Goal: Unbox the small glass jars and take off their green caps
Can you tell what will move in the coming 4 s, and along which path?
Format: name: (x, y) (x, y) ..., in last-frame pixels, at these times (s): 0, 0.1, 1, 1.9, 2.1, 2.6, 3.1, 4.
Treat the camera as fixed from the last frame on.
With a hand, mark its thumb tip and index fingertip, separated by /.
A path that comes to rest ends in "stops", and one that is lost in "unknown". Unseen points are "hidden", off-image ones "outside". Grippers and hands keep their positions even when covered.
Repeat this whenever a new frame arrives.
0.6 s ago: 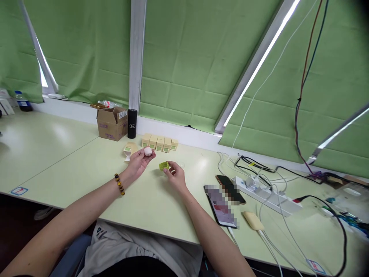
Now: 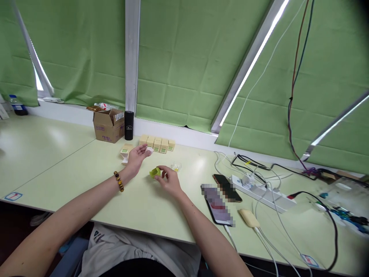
green jar cap: (155, 172) (153, 175) (154, 179) (158, 169) (158, 169) stops
small white rounded insert: (149, 151) (151, 151) (167, 164) hidden hidden hidden hidden hidden
left hand: (151, 150)/(147, 145) (154, 153)/(150, 146) (166, 167)/(168, 165) (153, 173)/(164, 162) (159, 174)/(165, 166) (162, 171)/(160, 162) (157, 167)/(159, 160) (156, 166)/(157, 168)
right hand: (156, 176)/(155, 169) (154, 180)/(153, 171) (155, 182)/(153, 175) (160, 171)/(158, 165) (160, 169)/(161, 164) (158, 171)/(161, 163) stops

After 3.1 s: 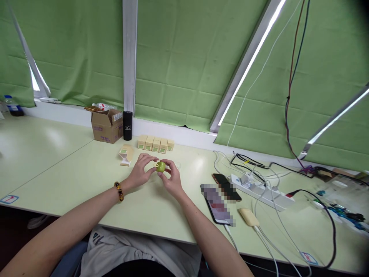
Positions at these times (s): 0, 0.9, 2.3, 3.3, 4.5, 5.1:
left hand: (156, 167)/(158, 161) (155, 166)/(156, 168) (153, 166)/(159, 167) (155, 171)/(158, 175) stops
right hand: (159, 172)/(161, 162) (158, 172)/(159, 162) (159, 175)/(162, 160) (159, 180)/(159, 167) stops

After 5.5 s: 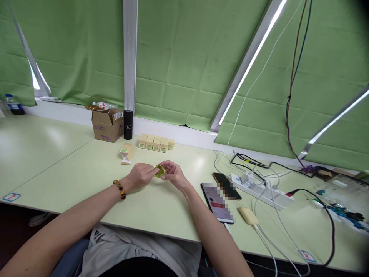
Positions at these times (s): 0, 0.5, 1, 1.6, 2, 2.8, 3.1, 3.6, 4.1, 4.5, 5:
green jar cap: (160, 172) (160, 172) (156, 179) (157, 176) (158, 172) (147, 147) (145, 144) (143, 158) stops
left hand: (154, 170)/(158, 172) (152, 166)/(155, 166) (155, 161)/(154, 163) (152, 168)/(157, 162) (154, 173)/(160, 170) (144, 150)/(144, 150) (144, 146)/(144, 147) (141, 160)/(141, 164) (137, 160)/(140, 163) stops
right hand: (161, 179)/(161, 166) (162, 179)/(162, 167) (159, 186)/(155, 176) (159, 183)/(158, 171) (160, 178)/(161, 166) (157, 173)/(156, 170) (155, 176)/(155, 172) (154, 178)/(153, 175) (179, 170)/(179, 157) (181, 170)/(181, 158) (182, 171)/(183, 158)

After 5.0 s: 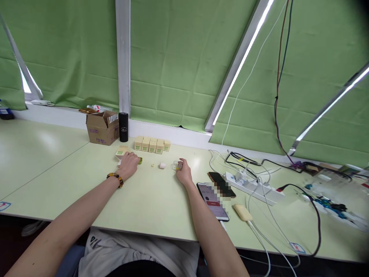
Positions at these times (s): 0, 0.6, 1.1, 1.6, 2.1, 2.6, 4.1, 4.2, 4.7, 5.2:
small white rounded insert: (162, 165) (162, 165) (162, 165) (162, 165) (162, 166) (160, 163) (153, 161) (153, 160) (159, 164) (156, 163)
left hand: (132, 162)/(137, 164) (133, 162)/(137, 165) (133, 162)/(138, 164) (134, 158)/(138, 160) (145, 163)/(144, 167) (148, 166)/(146, 171) (136, 156)/(137, 159) stops
right hand: (179, 172)/(179, 159) (179, 171)/(180, 159) (179, 171)/(180, 159) (178, 168)/(181, 156) (167, 170)/(164, 161) (163, 167)/(160, 163) (154, 166)/(152, 165) (153, 165)/(152, 164) (160, 168)/(158, 163) (157, 165)/(156, 163)

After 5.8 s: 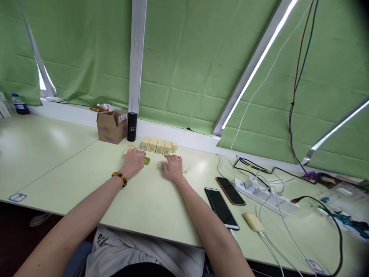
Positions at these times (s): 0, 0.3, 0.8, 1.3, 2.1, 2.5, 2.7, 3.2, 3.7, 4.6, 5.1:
small yellow carton with green label: (174, 147) (174, 147) (175, 148) (179, 149) (168, 171) (168, 164) (168, 164) (164, 165) (164, 165) (165, 171) (166, 172)
left hand: (144, 156)/(145, 159) (144, 155)/(145, 158) (144, 157)/(146, 158) (147, 156)/(150, 156) (166, 180)/(167, 163) (164, 171)/(165, 155) (162, 166)/(165, 150) (166, 167)/(158, 159) (162, 166)/(162, 158) (164, 176)/(168, 165) (162, 174)/(170, 168)
right hand: (164, 163)/(164, 157) (178, 153)/(175, 147) (175, 151)/(175, 145) (178, 149)/(182, 143) (175, 164)/(169, 165) (174, 168)/(167, 163) (174, 167)/(170, 162) (165, 174)/(172, 162) (162, 173)/(168, 162) (166, 174)/(172, 160) (165, 177)/(169, 160)

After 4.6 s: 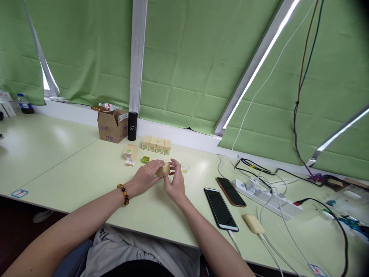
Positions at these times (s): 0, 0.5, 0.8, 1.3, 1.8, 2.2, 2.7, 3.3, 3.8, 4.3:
small yellow carton with green label: (163, 170) (164, 171) (164, 171) (164, 172) (164, 171) (161, 169) (161, 168) (162, 168) (160, 167) (156, 157)
left hand: (163, 175)/(167, 165) (161, 173)/(168, 167) (160, 173)/(168, 167) (162, 175)/(167, 168) (161, 175)/(168, 169) (162, 175)/(165, 165) (163, 174)/(166, 159) (160, 172)/(168, 162) (158, 170)/(166, 160) (153, 163)/(156, 150)
right hand: (165, 174)/(171, 159) (164, 176)/(168, 159) (165, 176)/(170, 160) (165, 174)/(169, 160) (166, 176)/(169, 160) (179, 167)/(181, 158) (176, 173)/(168, 163) (167, 169)/(166, 168) (172, 165)/(172, 168) (176, 165)/(177, 168)

